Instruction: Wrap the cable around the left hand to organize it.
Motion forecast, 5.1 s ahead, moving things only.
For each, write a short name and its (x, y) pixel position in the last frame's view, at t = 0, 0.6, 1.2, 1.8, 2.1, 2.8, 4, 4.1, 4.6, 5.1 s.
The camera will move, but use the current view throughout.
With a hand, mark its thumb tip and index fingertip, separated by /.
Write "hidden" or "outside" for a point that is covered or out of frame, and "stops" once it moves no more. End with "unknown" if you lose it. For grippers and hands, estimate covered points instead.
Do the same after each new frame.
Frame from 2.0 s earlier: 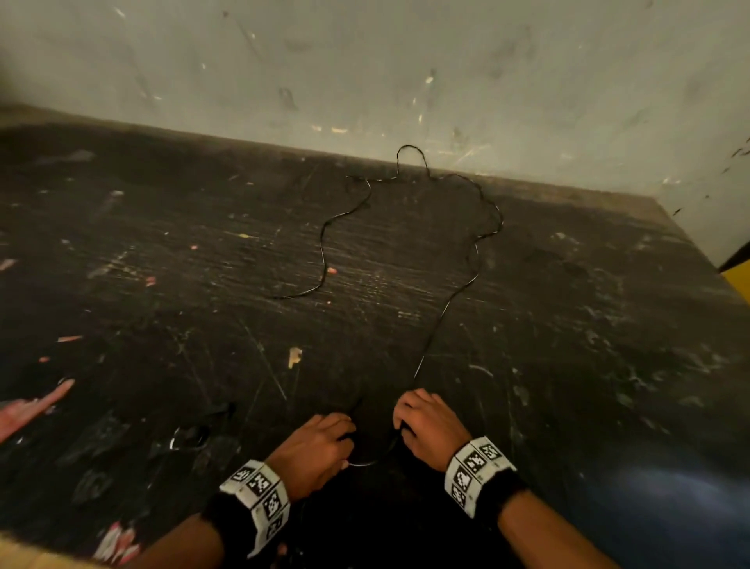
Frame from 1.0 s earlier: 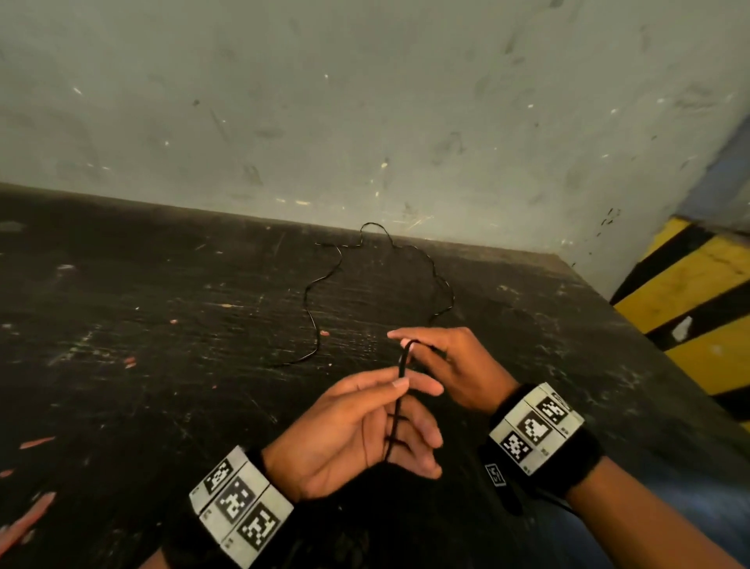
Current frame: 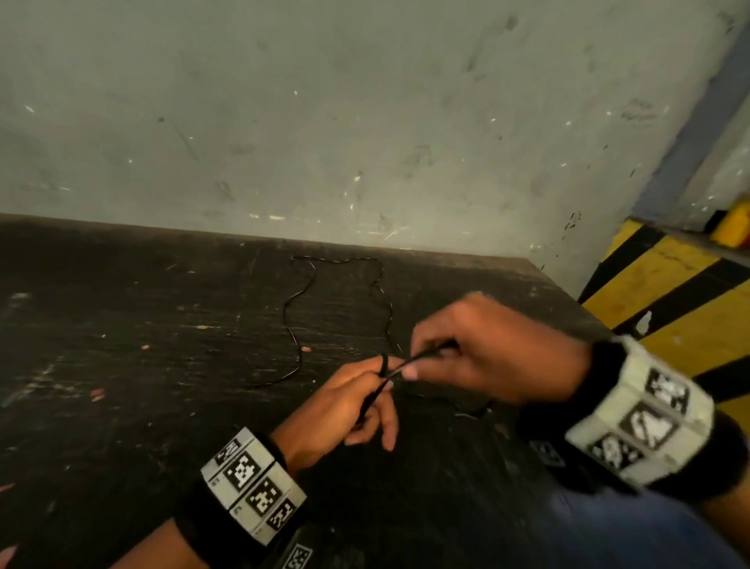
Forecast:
black cable: (384, 346) (355, 316) (403, 383) (387, 332) (403, 368) (394, 331) (405, 362) (406, 362) (388, 286) (425, 385)
left hand: (391, 366)/(425, 374) (359, 265)/(386, 250) (422, 344)/(473, 342) (401, 269)/(416, 261) (416, 315)/(472, 320) (418, 268)/(430, 257) (423, 302)/(478, 309) (416, 286)/(498, 309) (372, 204)/(419, 210) (461, 314)/(534, 337)
right hand: (401, 371)/(411, 376) (364, 406)/(348, 401) (442, 308)/(464, 317) (413, 373)/(424, 385) (461, 279)/(483, 281) (422, 341)/(438, 348) (475, 277)/(506, 273) (468, 277)/(503, 281) (410, 365)/(426, 378) (501, 282)/(541, 280)

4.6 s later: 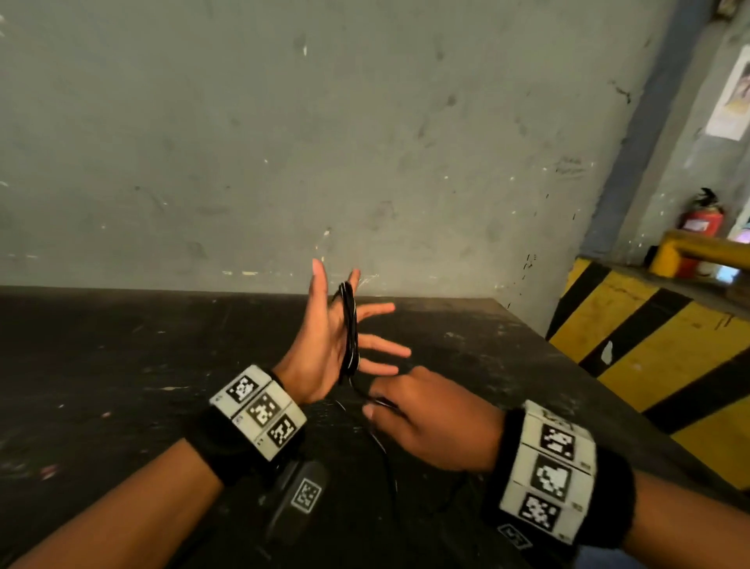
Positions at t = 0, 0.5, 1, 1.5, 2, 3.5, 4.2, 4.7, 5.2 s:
black cable: (349, 334) (395, 433) (370, 319) (380, 384) (363, 307) (349, 314) (331, 317) (339, 338) (318, 322)
left hand: (315, 267)/(365, 266) (384, 357)/(461, 373) (336, 253)/(372, 256) (375, 332)/(426, 333) (322, 235)/(429, 273) (333, 252)/(406, 289) (315, 263)/(341, 263) (321, 280)/(394, 301) (304, 266)/(329, 261)
right hand: (357, 407)/(374, 420) (431, 326)/(470, 323) (369, 400)/(372, 406) (415, 323)/(429, 322) (403, 311)/(395, 314) (385, 268)/(415, 284) (341, 350)/(350, 358) (360, 283)/(388, 298) (318, 385)/(328, 398)

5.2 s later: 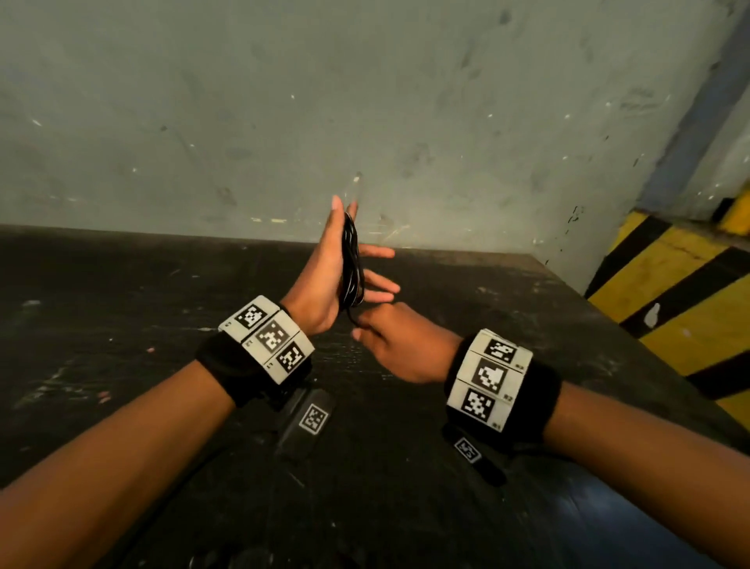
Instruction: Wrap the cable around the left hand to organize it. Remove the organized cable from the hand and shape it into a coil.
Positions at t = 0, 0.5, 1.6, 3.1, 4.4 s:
black cable: (352, 265) (340, 381) (304, 506) (310, 554) (311, 485)
black buckled cable strap: hidden hidden hidden (315, 496) (329, 464)
left hand: (338, 201)/(364, 200) (355, 346)/(378, 410) (306, 444)/(318, 487) (322, 502)/(306, 531) (298, 422)/(304, 418)
right hand: (352, 331)/(362, 345) (347, 413)/(371, 409) (305, 479)/(308, 495) (323, 505)/(319, 508) (314, 486)/(319, 478)

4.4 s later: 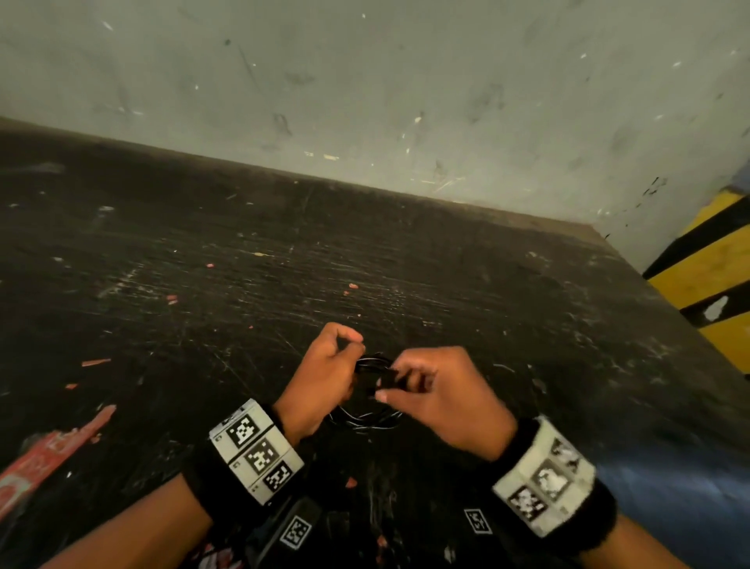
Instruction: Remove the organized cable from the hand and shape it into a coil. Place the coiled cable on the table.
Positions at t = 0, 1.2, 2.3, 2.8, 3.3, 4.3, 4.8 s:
black cable: (369, 395) (375, 384) (387, 419) (297, 394) (179, 454) (360, 409) (367, 388)
black buckled cable strap: (391, 379) (370, 331) (402, 370) (334, 376) hidden hidden hidden
black buckled cable strap: hidden hidden hidden hidden (263, 448) (370, 378) (392, 344)
left hand: (357, 341)/(363, 338) (368, 334)/(371, 350) (391, 372)/(385, 397) (274, 373)/(290, 373) (138, 417)/(151, 422) (373, 381)/(369, 397) (370, 345)/(375, 344)
right hand: (375, 395)/(381, 388) (378, 365)/(369, 356) (396, 379)/(412, 355) (331, 364)/(341, 357) (263, 457)/(257, 440) (383, 376)/(388, 379) (387, 364)/(389, 356)

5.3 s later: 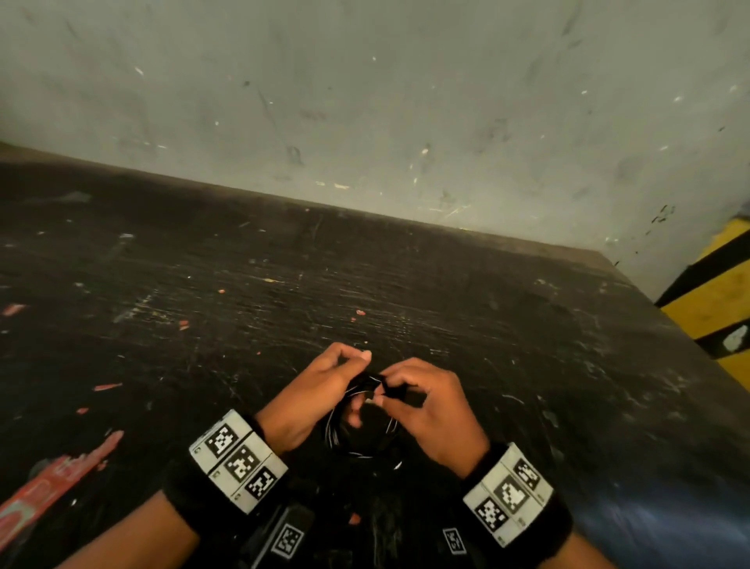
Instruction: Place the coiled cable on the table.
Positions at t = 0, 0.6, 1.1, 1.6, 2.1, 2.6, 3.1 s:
black cable: (362, 418) (371, 418) (371, 424) (380, 445) (393, 450) (411, 406) (395, 419)
black buckled cable strap: hidden (369, 468) (368, 473) (362, 494) (372, 451) (380, 421) (367, 421)
black buckled cable strap: (384, 387) (371, 374) (369, 374) (389, 395) (404, 405) (444, 397) (425, 426)
left hand: (372, 351)/(374, 364) (368, 366)/(364, 371) (373, 382)/(383, 390) (386, 408)/(394, 408) (399, 404)/(398, 424) (394, 407)/(396, 404) (364, 410)/(362, 398)
right hand: (373, 400)/(374, 395) (383, 415)/(370, 406) (386, 426)/(376, 416) (387, 416)/(377, 408) (406, 403)/(412, 405) (443, 393)/(446, 387) (446, 432)/(440, 422)

